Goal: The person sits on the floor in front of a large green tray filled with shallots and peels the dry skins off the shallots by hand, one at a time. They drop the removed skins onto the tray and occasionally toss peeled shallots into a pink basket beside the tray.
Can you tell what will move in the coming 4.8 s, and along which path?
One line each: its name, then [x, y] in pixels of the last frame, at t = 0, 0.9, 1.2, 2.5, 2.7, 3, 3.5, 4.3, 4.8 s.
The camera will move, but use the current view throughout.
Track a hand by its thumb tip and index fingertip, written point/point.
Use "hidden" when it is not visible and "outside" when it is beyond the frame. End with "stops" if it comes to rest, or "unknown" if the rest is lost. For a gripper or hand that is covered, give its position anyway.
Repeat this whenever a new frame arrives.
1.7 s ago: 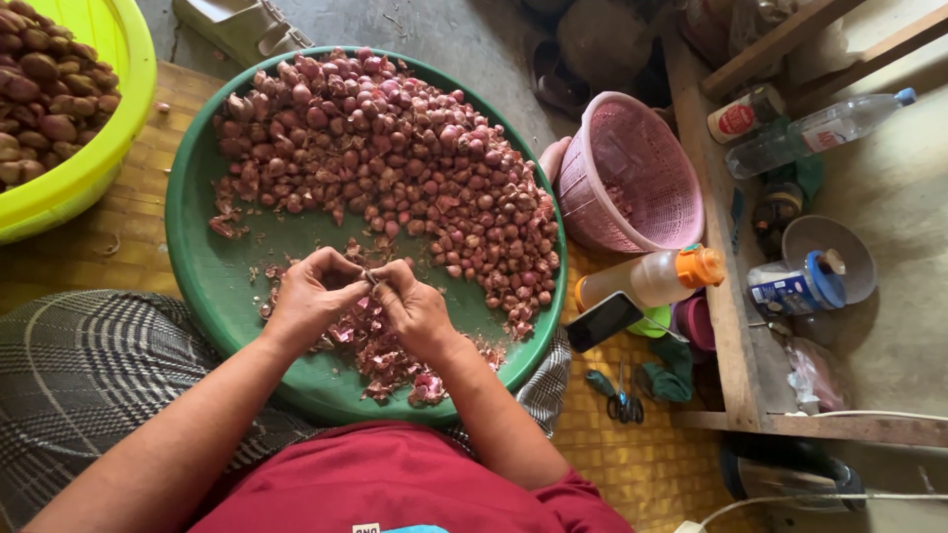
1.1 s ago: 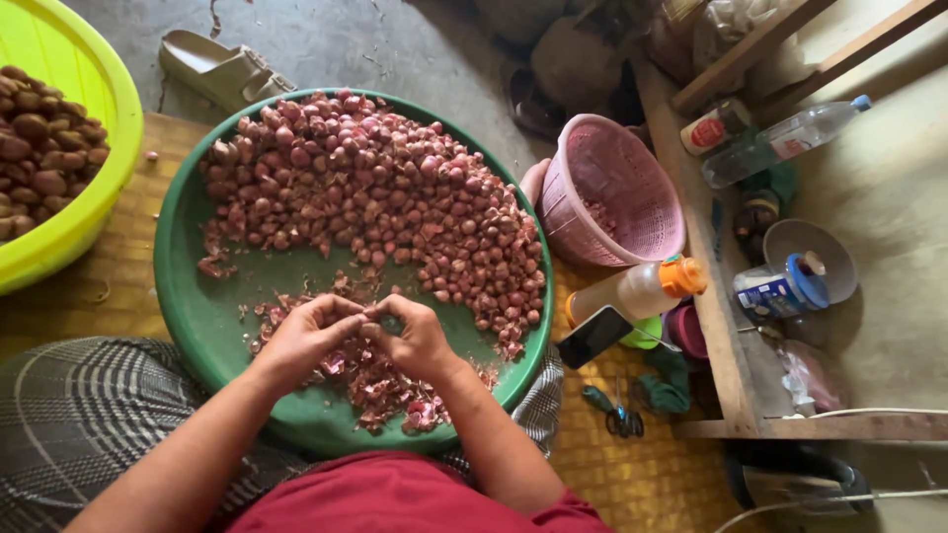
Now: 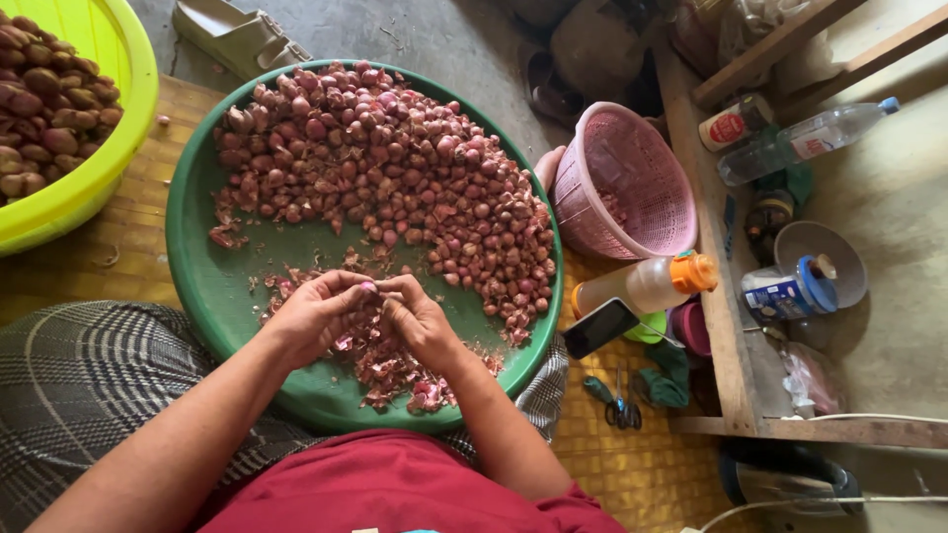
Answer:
small knife with teal handle: [385, 306] [407, 312] [447, 292] [472, 319] [470, 313] [443, 324] [416, 306] [378, 261] [416, 252]
small purple shallot: [367, 287] [380, 313] [255, 242] hidden hidden hidden hidden hidden hidden
small purple shallot: hidden hidden hidden [461, 312] [461, 309] [433, 313] hidden hidden hidden
left hand: [370, 273]/[383, 267] [388, 304]/[391, 302] [286, 244]/[261, 232] [460, 311]/[456, 303] [466, 304]/[460, 297] [442, 311]/[439, 304] [161, 155]/[105, 114] [238, 204]/[243, 199] [233, 121]/[232, 123]
right hand: [388, 302]/[377, 289] [381, 315]/[381, 314] [424, 290]/[430, 279] [475, 325]/[465, 310] [475, 317]/[466, 307] [444, 319]/[435, 316] [414, 292]/[403, 291] [369, 256]/[368, 239] [406, 250]/[403, 238]

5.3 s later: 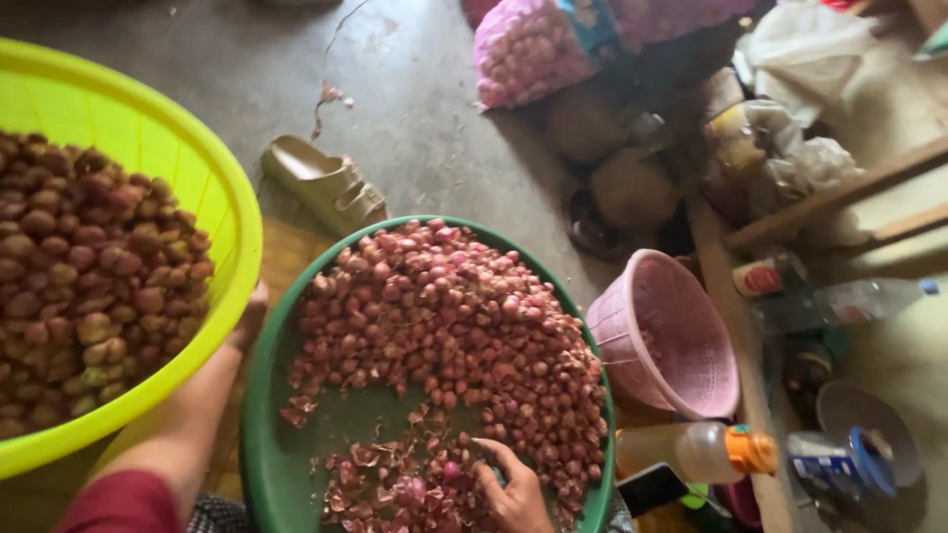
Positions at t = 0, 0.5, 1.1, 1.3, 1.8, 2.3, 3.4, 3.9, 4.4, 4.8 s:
small knife with teal handle: [486, 460] [534, 526] outside outside outside outside [492, 494] [523, 510] [491, 527] [522, 482]
small bright pink shallot: [450, 469] [450, 469] [450, 469] [450, 469] [445, 451] [447, 489] [416, 462] hidden hidden hidden
left hand: [295, 281]/[286, 282] [187, 532]/[205, 496] outside outside outside outside [485, 507]/[484, 494] [421, 465]/[406, 466] [440, 503]/[444, 467] [471, 525]/[466, 500]
right hand: [479, 467]/[476, 443] [527, 531]/[527, 508] outside outside outside outside/[508, 524] [467, 497]/[477, 480] [507, 518]/[508, 487] [486, 528]/[489, 500] [505, 473]/[515, 460]

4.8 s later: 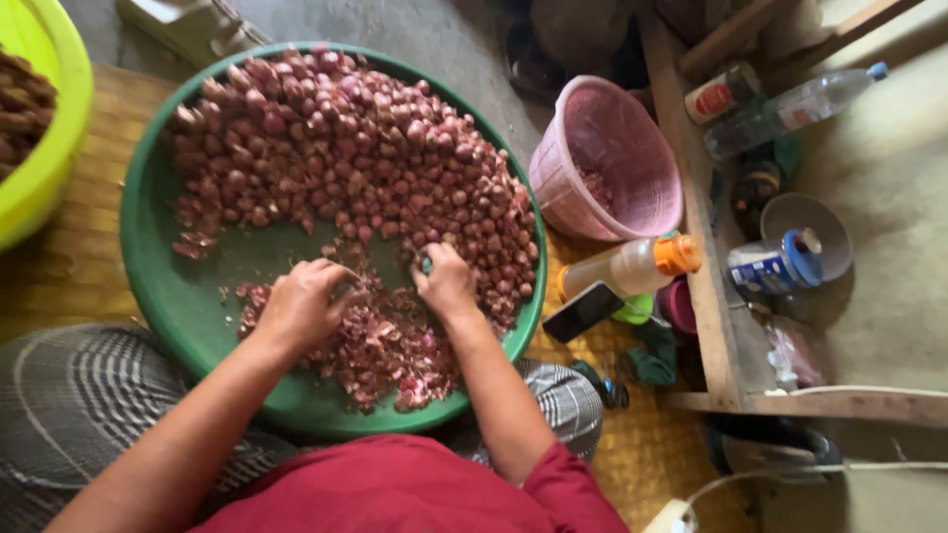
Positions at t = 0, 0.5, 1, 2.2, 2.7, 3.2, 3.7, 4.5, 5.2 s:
small knife with teal handle: [424, 265] [399, 288] [392, 304] [379, 305] [395, 252] [346, 236] [354, 273] [347, 281] [389, 275]
small purple shallot: hidden [383, 283] [377, 298] [358, 294] hidden hidden hidden hidden hidden
small purple shallot: hidden hidden hidden hidden hidden [327, 242] [329, 268] [339, 281] [343, 290]
left hand: [364, 291]/[358, 273] [379, 281]/[383, 267] [378, 297]/[378, 286] [350, 286]/[357, 278] [341, 278]/[352, 283] [327, 248]/[331, 231] [335, 273]/[333, 265] [343, 291]/[339, 280] [351, 288]/[354, 276]
right hand: [406, 259]/[415, 248] [379, 294]/[375, 285] [396, 316]/[387, 288] [382, 301]/[368, 288] [374, 247]/[379, 228] [323, 234]/[333, 230] [355, 274]/[346, 249] [348, 282]/[344, 277] [362, 275]/[364, 276]

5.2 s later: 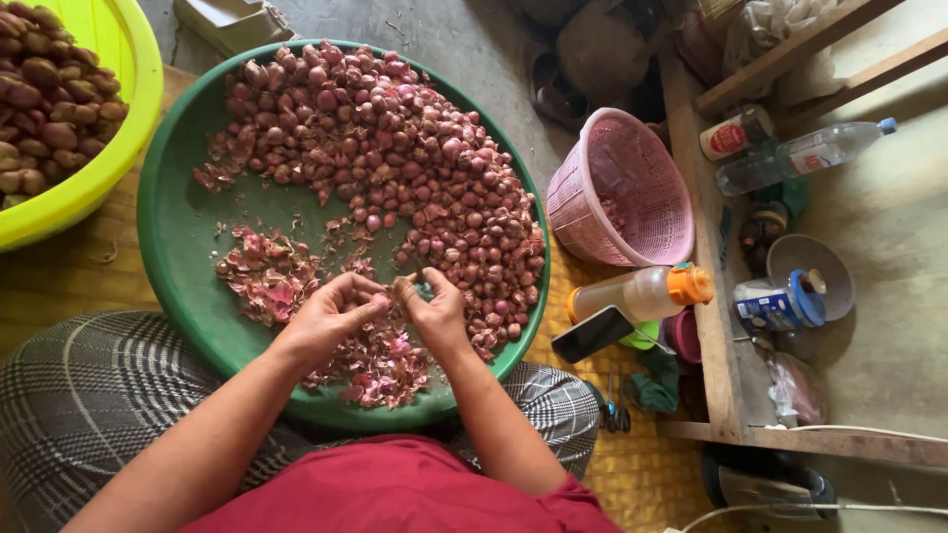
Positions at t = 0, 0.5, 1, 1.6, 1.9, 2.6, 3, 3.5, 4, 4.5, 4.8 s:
small knife with teal handle: [421, 289] [386, 314] [390, 309] [392, 310] [390, 310] [415, 277] [395, 210] [418, 233] [366, 223] [403, 250] [409, 266]
small purple shallot: [381, 301] [368, 298] [371, 299] [369, 291] [367, 295] [312, 252] hidden hidden hidden hidden hidden
small purple shallot: hidden hidden hidden hidden hidden hidden hidden hidden [350, 235] [310, 251] hidden
left hand: [389, 299]/[391, 287] [384, 300]/[376, 284] [383, 297]/[379, 284] [369, 282]/[375, 273] [376, 285]/[384, 274] [311, 250]/[297, 243] [319, 233]/[307, 204] [350, 245]/[354, 252] [348, 236]/[349, 224] [322, 238]/[325, 238] [217, 200]/[221, 167]
right hand: [396, 286]/[397, 287] [390, 309]/[377, 296] [396, 302]/[382, 288] [398, 301]/[384, 288] [398, 304]/[385, 293] [401, 271]/[400, 253] [374, 214]/[386, 199] [390, 228]/[394, 215] [350, 226]/[352, 221] [384, 253]/[385, 253] [389, 263]/[389, 249]

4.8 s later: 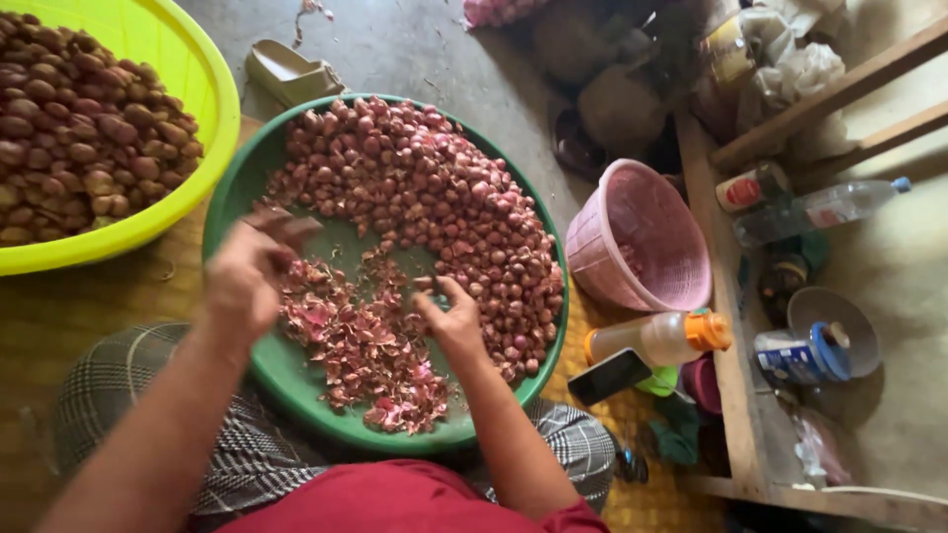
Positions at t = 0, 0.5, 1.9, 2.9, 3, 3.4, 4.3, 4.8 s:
small knife with teal handle: [436, 298] [387, 308] [372, 287] [381, 310] [383, 306] [385, 309] [425, 287] [409, 292]
small purple shallot: hidden [373, 296] [357, 281] [365, 293] [365, 291] [366, 292] hidden hidden
left hand: [273, 229]/[280, 201] [369, 299]/[369, 287] [366, 275]/[367, 269] [367, 283]/[370, 275] [368, 284]/[375, 277] [364, 283]/[371, 273] [372, 289]/[381, 284] [386, 303]/[388, 300]
right hand: [418, 294]/[417, 281] [386, 314]/[380, 289] [359, 295]/[365, 275] [384, 309]/[374, 289] [389, 307]/[378, 288] [393, 309]/[379, 286] [413, 292]/[422, 273] [391, 298]/[389, 300]

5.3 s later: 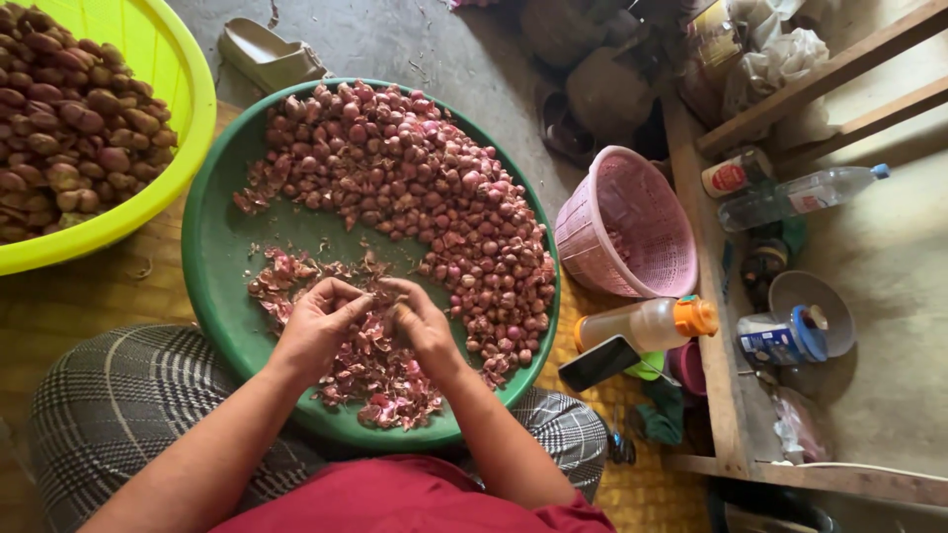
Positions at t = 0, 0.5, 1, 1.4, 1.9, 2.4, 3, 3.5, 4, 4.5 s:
small knife with teal handle: [391, 311] [381, 310] [401, 318] [393, 322] [402, 317] [434, 321] [427, 268] [438, 288] [411, 308] [418, 311]
small purple shallot: [369, 298] [372, 305] [373, 305] [375, 307] [333, 286] hidden hidden hidden hidden hidden
small purple shallot: hidden hidden hidden hidden hidden hidden hidden [412, 293] [403, 301] [410, 312]
left hand: [371, 289]/[368, 289] [378, 300]/[377, 296] [380, 304]/[380, 296] [380, 302]/[383, 293] [341, 272]/[336, 265] [313, 225]/[318, 224] [230, 199]/[202, 162] [421, 288]/[422, 284] [406, 296]/[407, 289] [412, 313]/[413, 311]
right hand: [396, 308]/[385, 284] [385, 318]/[381, 303] [406, 313]/[394, 295] [400, 315]/[386, 300] [406, 309]/[395, 292] [444, 304]/[431, 291] [424, 271]/[424, 246] [420, 300]/[432, 262] [417, 320]/[411, 298] [415, 327]/[415, 303]

